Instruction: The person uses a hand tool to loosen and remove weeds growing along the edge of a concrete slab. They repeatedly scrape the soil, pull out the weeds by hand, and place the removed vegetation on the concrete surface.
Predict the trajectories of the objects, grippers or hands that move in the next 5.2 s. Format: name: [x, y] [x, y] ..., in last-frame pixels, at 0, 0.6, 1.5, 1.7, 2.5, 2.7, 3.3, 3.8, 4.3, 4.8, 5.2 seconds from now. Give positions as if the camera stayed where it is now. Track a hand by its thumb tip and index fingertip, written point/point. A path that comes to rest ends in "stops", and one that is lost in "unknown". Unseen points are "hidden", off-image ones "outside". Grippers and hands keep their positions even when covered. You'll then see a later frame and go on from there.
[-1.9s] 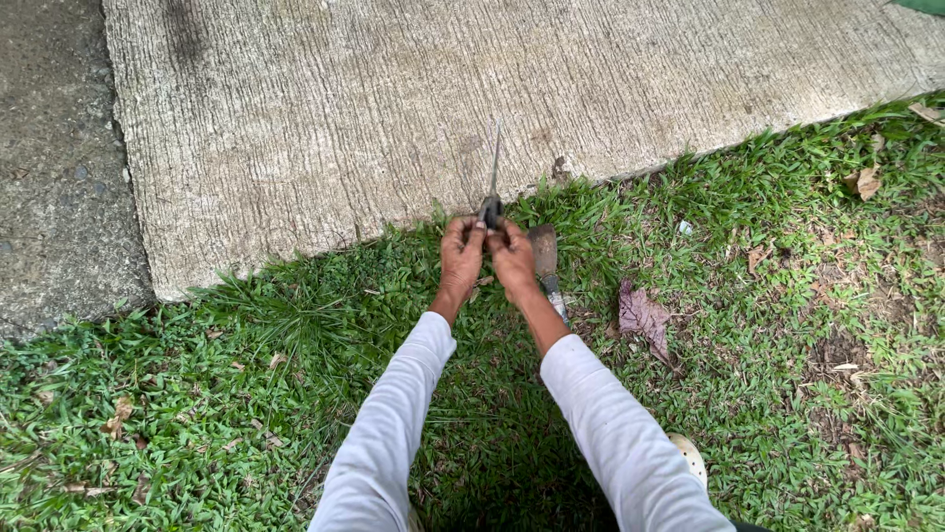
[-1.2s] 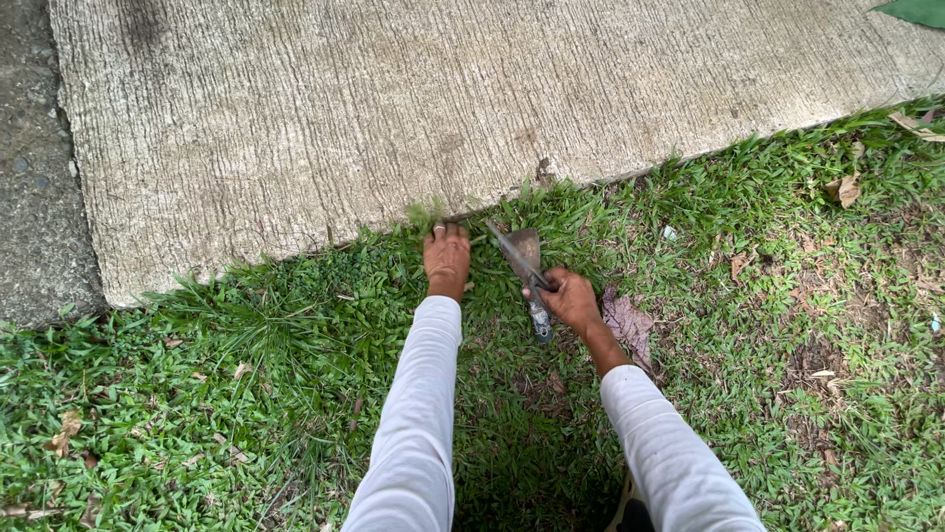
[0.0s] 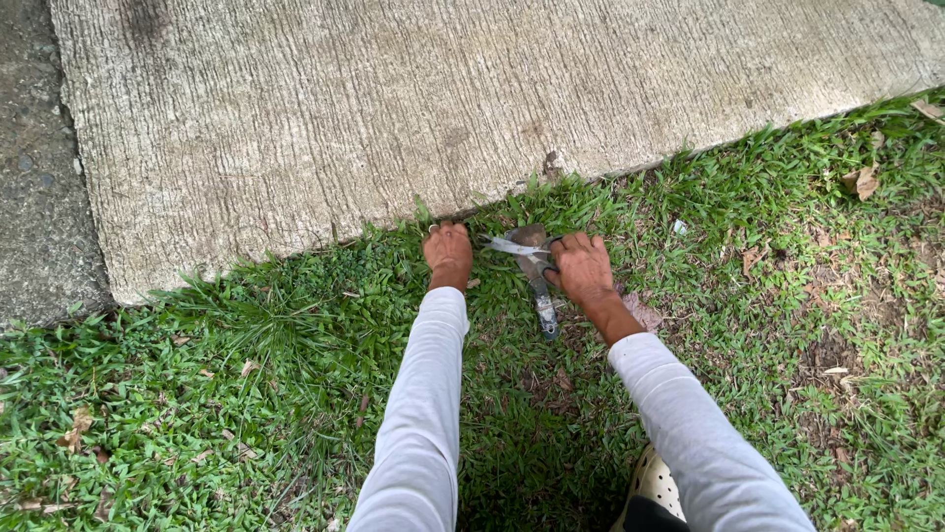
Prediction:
metal scissors with dark handles: [527, 251] [502, 268] [497, 265] [496, 259] [493, 263] [507, 274] [483, 291] [483, 302] stops
rusty metal scraper: [536, 275] [536, 275] [536, 275] [536, 275] [536, 275] [536, 275] [536, 275] [539, 260] [506, 253] [492, 252] [483, 257]
leafy weed clump with tan roots: [450, 226] [451, 226] [449, 235] [452, 236] [449, 232] [412, 215] [413, 147] [408, 136] stops
left hand: [456, 245]/[455, 236] [455, 247]/[462, 237] [458, 254]/[462, 244] [459, 256]/[462, 244] [458, 259]/[459, 244] [416, 216]/[414, 210] [441, 194]/[423, 162] [465, 279]/[472, 252] [461, 245]/[472, 222] [446, 243]/[446, 235] [444, 251]/[446, 238]
right hand: [548, 276]/[557, 252] [507, 294]/[526, 271] [505, 292]/[523, 256] [502, 284]/[519, 243] [499, 286]/[517, 261] [509, 286]/[526, 277] [507, 320]/[509, 296] [533, 287]/[542, 272] [512, 280]/[519, 263] [502, 280]/[506, 260] [492, 275]/[499, 251]

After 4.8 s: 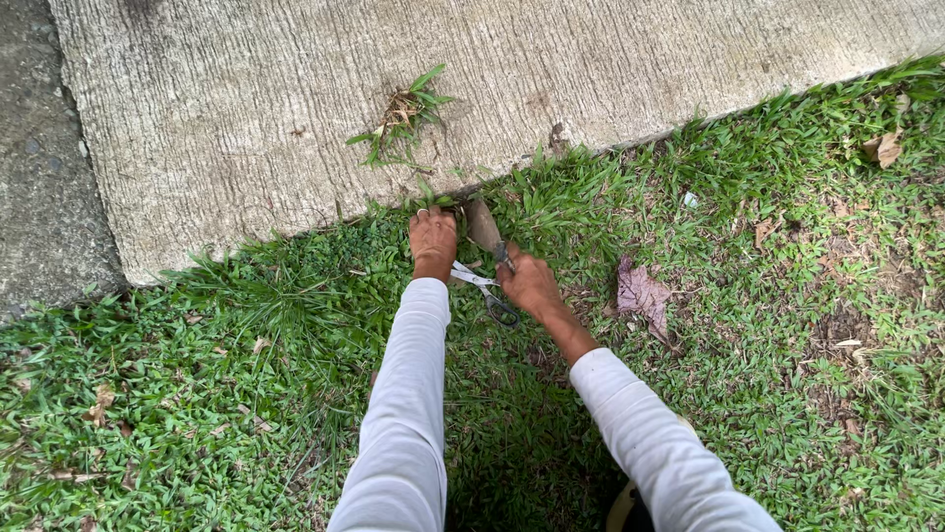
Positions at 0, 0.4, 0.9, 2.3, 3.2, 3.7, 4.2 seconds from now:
rusty metal scraper: [489, 236] [478, 238] [491, 223] [483, 256] [475, 239] stops
left hand: [441, 230]/[441, 221] [440, 238]/[441, 224] [460, 226]/[453, 225] [456, 222]/[443, 211] [440, 229]/[440, 222] stops
right hand: [499, 266]/[502, 246] [488, 262]/[495, 237] [496, 260]/[507, 238] [488, 279]/[496, 268] [483, 275]/[491, 254] [481, 275]/[480, 271] [484, 279]/[490, 261]

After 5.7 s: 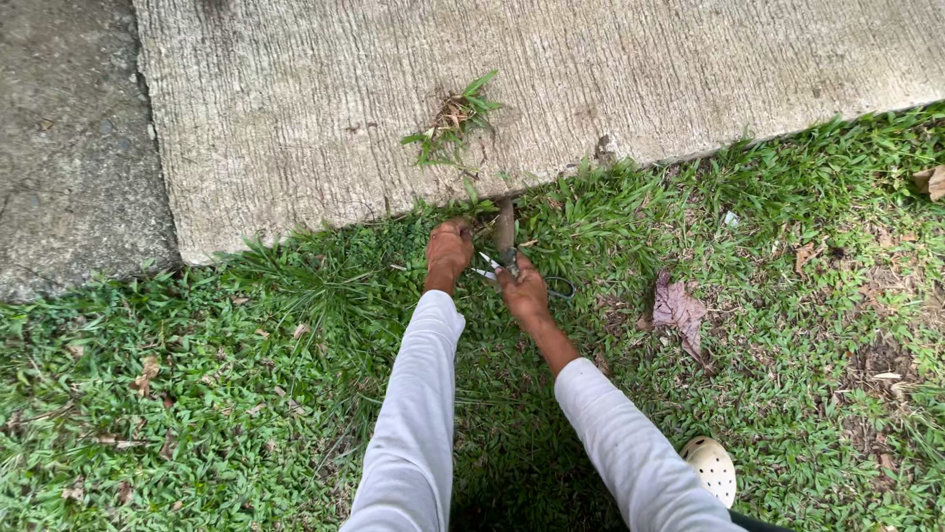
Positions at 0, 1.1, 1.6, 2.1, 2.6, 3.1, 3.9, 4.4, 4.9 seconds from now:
rusty metal scraper: [505, 239] [505, 246] [526, 261] [496, 260] [479, 240] [494, 244] [495, 247] [493, 240] [479, 242]
green weed clump with soil: [458, 226] [433, 77] [437, 57] stops
green grass tuft: hidden hidden hidden [451, 217] [450, 220] [455, 221] [450, 220] [440, 227] [436, 238]
left hand: [467, 233]/[466, 225] [469, 140]/[456, 111] [460, 233]/[462, 207] [463, 239]/[464, 229] [456, 230]/[458, 223] [455, 225]/[454, 217] [456, 225]/[453, 220] [448, 245]/[446, 234] [448, 245]/[441, 239]
right hand: [500, 272]/[504, 257] [512, 279]/[514, 265] [524, 294]/[528, 281] [496, 285]/[508, 264] [501, 282]/[496, 245] [491, 268]/[500, 252] [496, 281]/[509, 251] [502, 277]/[502, 247] [502, 279]/[494, 244]

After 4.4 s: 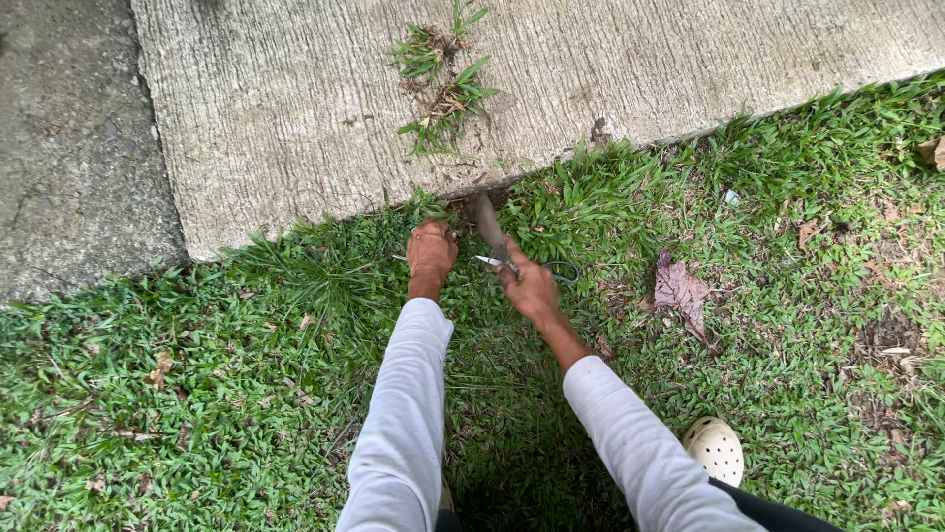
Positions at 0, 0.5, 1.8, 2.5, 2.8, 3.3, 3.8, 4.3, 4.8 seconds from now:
rusty metal scraper: [493, 236] [478, 239] [509, 229] [502, 215] [501, 233] [487, 232] [490, 246] [495, 219] [489, 218]
green grass tuft: [440, 225] [436, 236] [442, 102] [469, 50] stops
small wispy grass tuft: hidden hidden hidden hidden hidden [455, 214] [456, 221] [420, 193] [417, 157]
left hand: [448, 243]/[446, 232] [448, 243]/[441, 237] [437, 151]/[424, 106] [458, 226]/[456, 213] [456, 226]/[459, 223] [459, 233]/[461, 228] [469, 231]/[463, 228] [432, 198]/[431, 191] [418, 158]/[415, 160]
right hand: [503, 274]/[502, 244] [503, 276]/[493, 241] [521, 258]/[520, 227] [508, 250]/[520, 217] [510, 265]/[518, 234] [499, 271]/[499, 239] [492, 270]/[503, 250] [506, 249]/[507, 212] [499, 253]/[505, 226]

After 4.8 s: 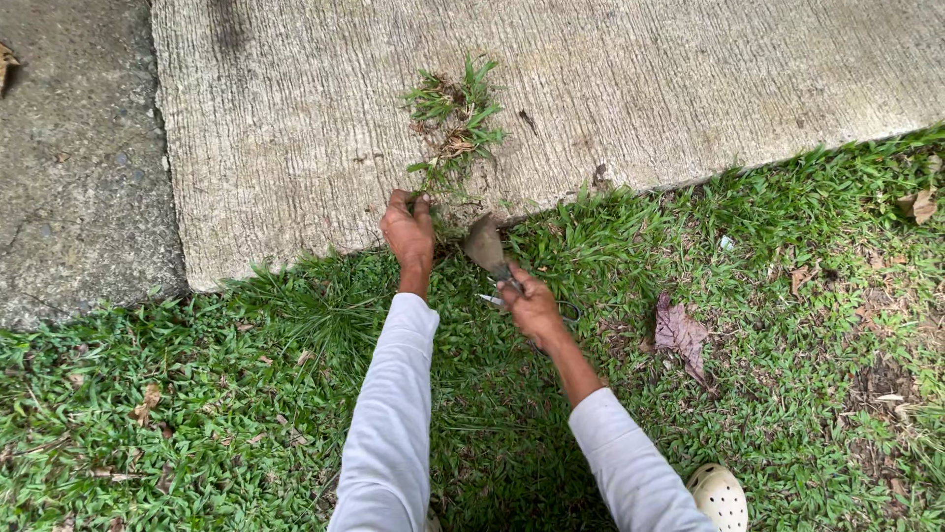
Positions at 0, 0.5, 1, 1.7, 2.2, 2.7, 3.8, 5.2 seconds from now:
rusty metal scraper: [492, 256] [468, 267] [519, 262] [498, 276] [502, 281] [522, 272] [496, 278] [486, 285]
small wispy grass tuft: [424, 197] [422, 193] [400, 196] [421, 222] stops
left hand: [425, 197]/[421, 199] [424, 193]/[422, 198] [443, 208]/[427, 173] [457, 280]/[457, 275] [459, 276]/[456, 277] [469, 263]/[477, 248] [468, 267]/[468, 258] [457, 267]/[453, 259]
right hand: [502, 291]/[507, 264] [481, 293]/[485, 267] [519, 294]/[531, 266] [505, 306]/[516, 279] [502, 308]/[511, 282] [524, 302]/[539, 275] [497, 305]/[510, 277] [479, 314]/[498, 291]

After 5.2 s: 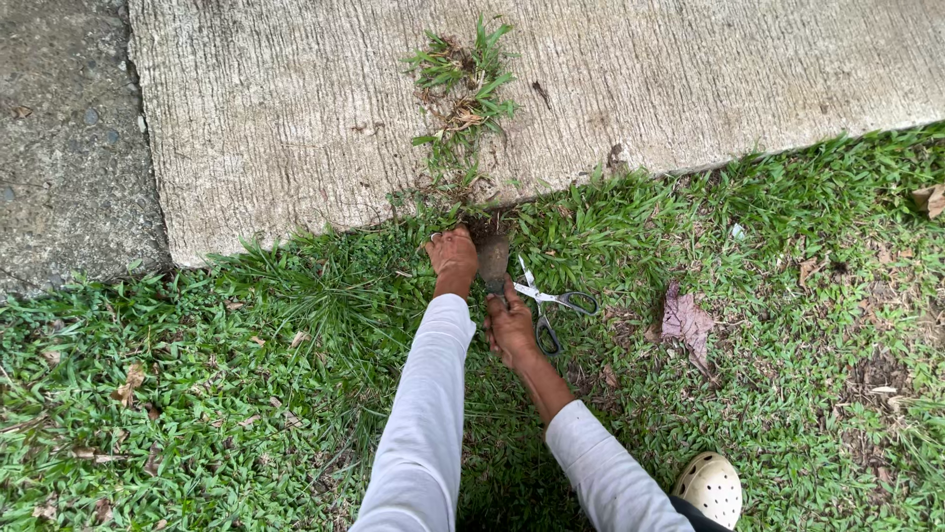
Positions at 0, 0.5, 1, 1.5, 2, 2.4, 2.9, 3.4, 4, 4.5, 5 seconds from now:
rusty metal scraper: [495, 269] [483, 250] [507, 266] [495, 295] [487, 273] [455, 271] [475, 280] [450, 269] [441, 268] [498, 243] [510, 268]
leafy grass tuft: hidden hidden hidden hidden hidden [400, 236] [423, 227] [412, 229] [409, 244] [449, 117] [457, 139]
left hand: [462, 247]/[458, 238] [461, 250]/[462, 238] [419, 198]/[416, 187] [514, 252]/[514, 227] [419, 253]/[419, 234] [407, 264]/[409, 247] [430, 253]/[433, 244] [421, 250]/[424, 241] [411, 258]/[412, 241] [459, 145]/[452, 103] [466, 255]/[470, 235]
right hand: [487, 299]/[506, 275] [472, 274]/[487, 255] [498, 299]/[519, 272] [484, 304]/[480, 294] [484, 306]/[499, 283] [452, 306]/[467, 274] [474, 318]/[491, 288] [445, 298]/[459, 264] [435, 295]/[449, 264] [494, 277]/[513, 249] [520, 307]/[531, 271]

